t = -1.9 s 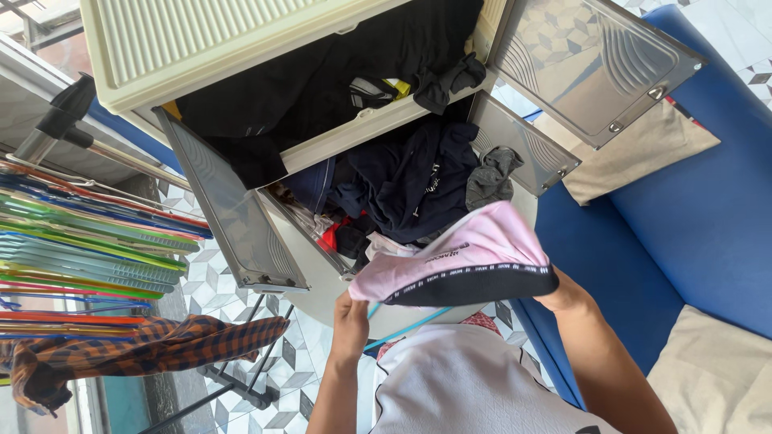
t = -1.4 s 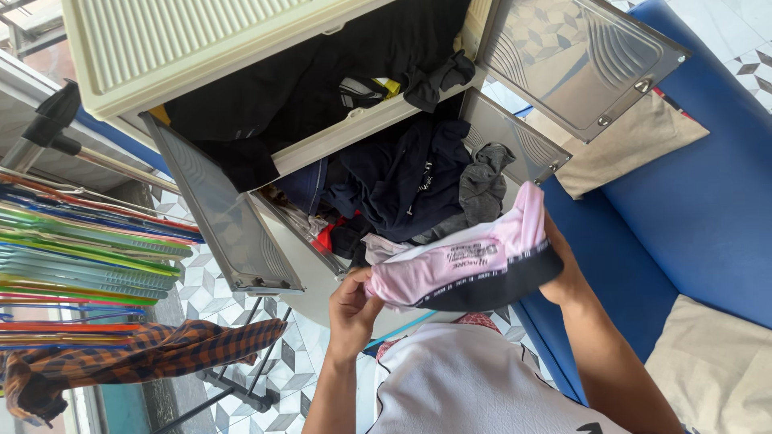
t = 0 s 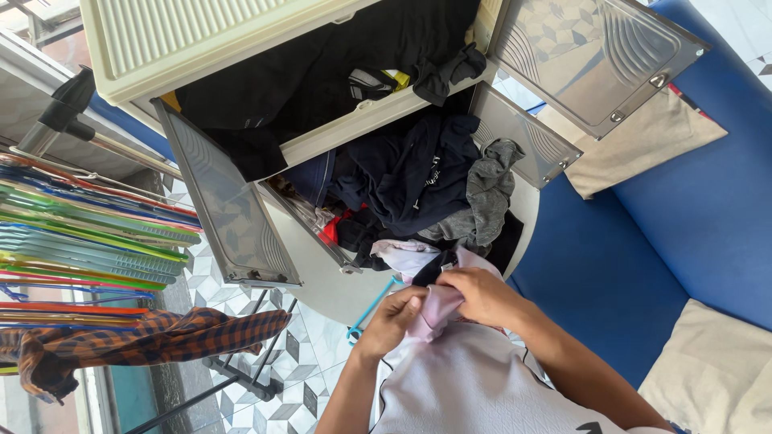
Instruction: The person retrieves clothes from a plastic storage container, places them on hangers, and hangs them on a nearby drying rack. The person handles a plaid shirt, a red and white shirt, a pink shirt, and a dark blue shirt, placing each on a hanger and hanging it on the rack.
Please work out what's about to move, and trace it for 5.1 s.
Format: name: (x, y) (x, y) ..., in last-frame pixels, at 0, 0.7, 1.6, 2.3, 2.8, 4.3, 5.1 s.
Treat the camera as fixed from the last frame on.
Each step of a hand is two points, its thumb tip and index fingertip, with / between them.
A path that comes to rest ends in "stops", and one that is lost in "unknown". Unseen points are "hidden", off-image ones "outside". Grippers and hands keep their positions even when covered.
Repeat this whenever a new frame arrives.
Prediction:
pink and red shirt with black collar: (432, 289) (436, 300) (409, 293) (408, 285) (422, 307) (393, 281) (388, 277)
left hand: (418, 301)/(431, 304) (432, 325)/(432, 321) (357, 276)/(356, 280) (400, 300)/(417, 265) (439, 336)/(460, 306) (354, 274)/(349, 256) (346, 273)/(336, 251)
right hand: (455, 306)/(439, 286) (461, 295)/(444, 290) (463, 313)/(463, 292) (435, 287)/(426, 262) (434, 309)/(415, 284) (436, 324)/(427, 291) (459, 271)/(464, 259)

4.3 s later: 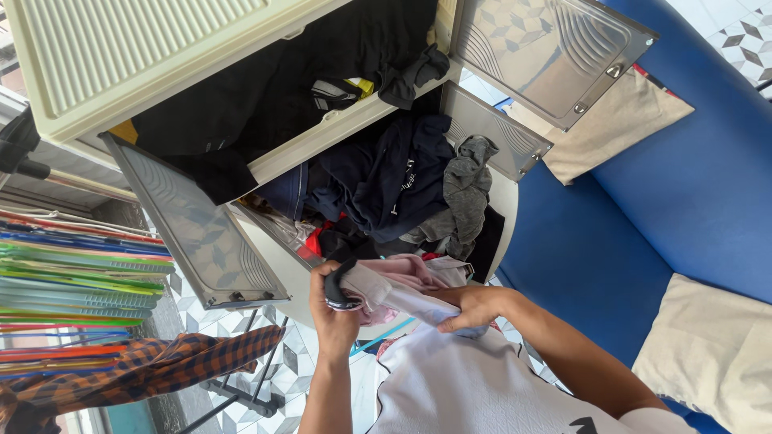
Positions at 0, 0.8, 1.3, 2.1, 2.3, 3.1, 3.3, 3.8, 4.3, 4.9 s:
pink and red shirt with black collar: (392, 292) (386, 288) (447, 274) (464, 279) (466, 274) (519, 210) (509, 199) (465, 224) (472, 236) (444, 260)
turquoise plastic hanger: (388, 332) (388, 332) (388, 332) (388, 332) (383, 312) (380, 259) (366, 266) (251, 256) (402, 223) (392, 263)
left hand: (352, 289)/(344, 272) (343, 290)/(331, 268) (428, 309)/(425, 278) (386, 317)/(373, 302) (393, 317)/(381, 292) (367, 309)/(357, 313) (348, 314)/(347, 314) (289, 305)/(297, 287) (395, 254)/(396, 250) (389, 267)/(390, 266)
right hand: (440, 330)/(427, 297) (457, 273)/(461, 260) (444, 317)/(433, 261) (528, 257)/(506, 244) (543, 261)/(518, 240) (565, 164)/(607, 175) (544, 154)/(575, 164) (480, 229)/(464, 176) (495, 172)/(510, 155) (484, 191)/(500, 168)

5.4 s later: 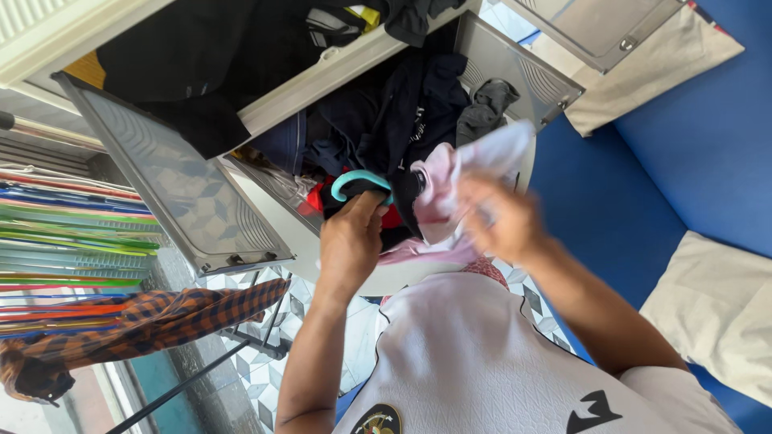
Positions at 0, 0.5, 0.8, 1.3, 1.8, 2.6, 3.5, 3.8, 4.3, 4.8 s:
pink and red shirt with black collar: (440, 205) (444, 189) (435, 186) (445, 213) (429, 217) (432, 211) (434, 214) (449, 230) (444, 219) (440, 226)
turquoise plastic hanger: (368, 183) (345, 188) (351, 171) (392, 208) (359, 207) (329, 227) (352, 226) (406, 217) (447, 182) (451, 182)
left hand: (380, 209)/(384, 198) (347, 208)/(350, 197) (337, 197)/(341, 189) (377, 225)/(386, 211) (370, 220)/(372, 217) (345, 234)/(351, 227) (356, 237)/(362, 224) (404, 232)/(403, 220) (359, 241)/(344, 224) (358, 222)/(352, 208)
right hand: (453, 207)/(450, 188) (565, 139)/(574, 136) (485, 251)/(484, 245) (470, 159)/(464, 151) (440, 209)/(441, 194) (490, 210)/(468, 213) (541, 141)/(554, 118) (482, 190)/(473, 181) (517, 149)/(511, 141) (515, 159)/(489, 154)

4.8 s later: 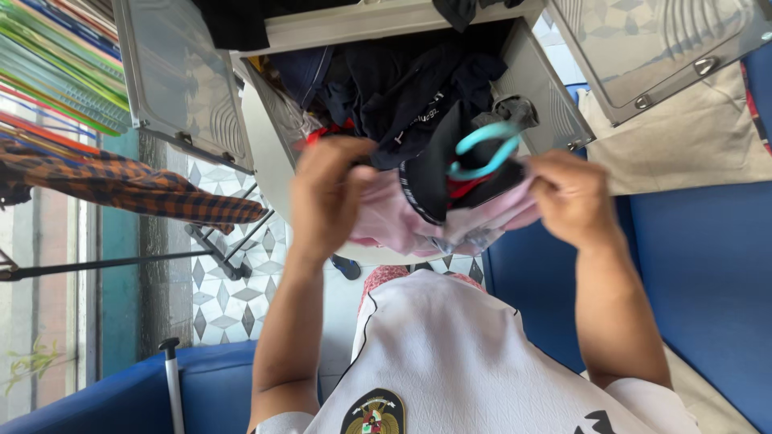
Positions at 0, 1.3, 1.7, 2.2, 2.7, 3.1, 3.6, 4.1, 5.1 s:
pink and red shirt with black collar: (440, 205) (475, 174) (472, 170) (461, 196) (454, 178) (435, 175) (422, 207) (364, 229) (256, 285)
turquoise plastic hanger: (468, 166) (587, 117) (608, 119) (503, 155) (421, 136) (383, 133) (380, 187) (243, 240) (35, 348)
left hand: (365, 167)/(365, 151) (423, 210)/(427, 176) (325, 172)/(266, 136) (395, 186)/(405, 169) (343, 184)/(350, 171) (307, 180)/(318, 163) (298, 224)/(305, 202) (163, 297)/(154, 288) (102, 327)/(88, 316)
right hand: (536, 173)/(515, 156) (609, 155)/(607, 144) (625, 164)/(625, 149) (537, 160)/(533, 147) (573, 175)/(582, 134) (586, 160)/(610, 135) (512, 168)/(510, 157) (472, 180)/(479, 153) (303, 294)/(282, 273)

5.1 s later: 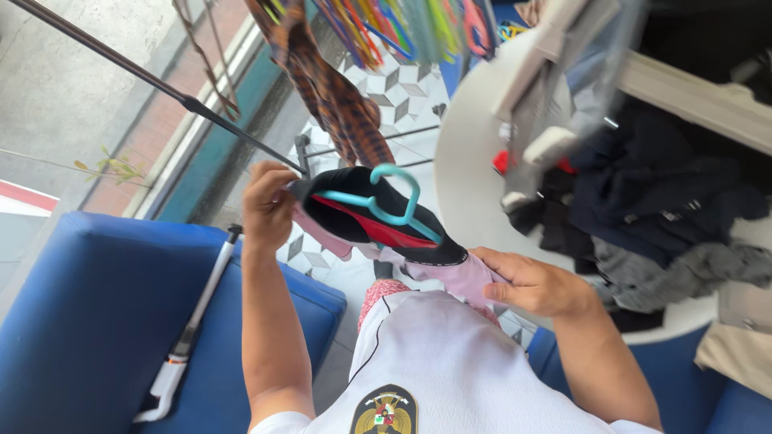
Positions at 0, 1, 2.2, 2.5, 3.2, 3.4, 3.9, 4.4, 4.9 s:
pink and red shirt with black collar: (398, 239) (305, 94) (277, 104) stops
turquoise plastic hanger: (376, 207) outside outside outside hidden hidden hidden hidden hidden
tan plastic hanger: (211, 60) (211, 60) (177, 9) (176, 89) (495, 255) (531, 261) (592, 292) (576, 281) (569, 285)
left hand: (299, 192)/(302, 178) (263, 116)/(241, 87) (200, 85)/(184, 75) (221, 158)/(200, 148) (523, 348)/(532, 299) (544, 363)/(563, 330) (554, 269)/(556, 266) (553, 295)/(569, 283) (555, 297)/(568, 290)
right hand: (486, 290)/(463, 256) (278, 76)/(290, 74) (353, 177)/(358, 158) (378, 208)/(381, 190) (494, 277)/(482, 275) (543, 304)/(533, 310) (663, 320)/(655, 314) (554, 284)/(568, 272) (559, 280)/(570, 278)

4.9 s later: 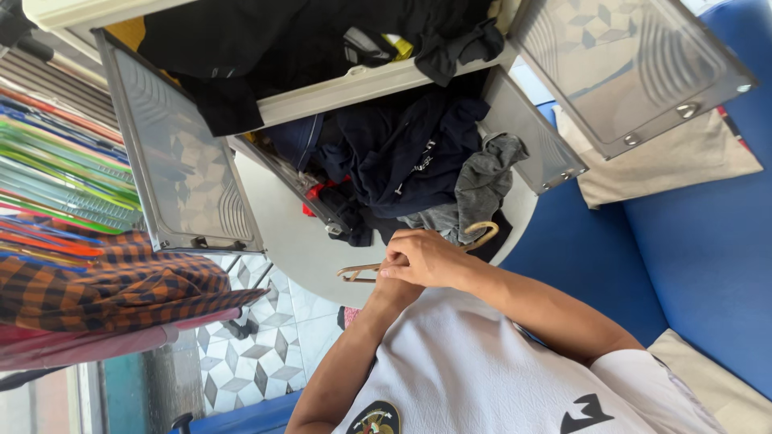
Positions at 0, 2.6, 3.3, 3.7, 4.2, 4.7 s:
tan plastic hanger: (404, 263) (386, 278) (386, 278) (386, 278) hidden hidden
dark blue shirt with white lettering: (404, 154) hidden hidden (414, 185) (403, 233) (409, 245)
left hand: (423, 266)/(427, 252) (259, 273)/(256, 267) (338, 269)/(301, 224) (392, 225)/(397, 206) (390, 262)/(366, 189) (361, 283)/(371, 212)

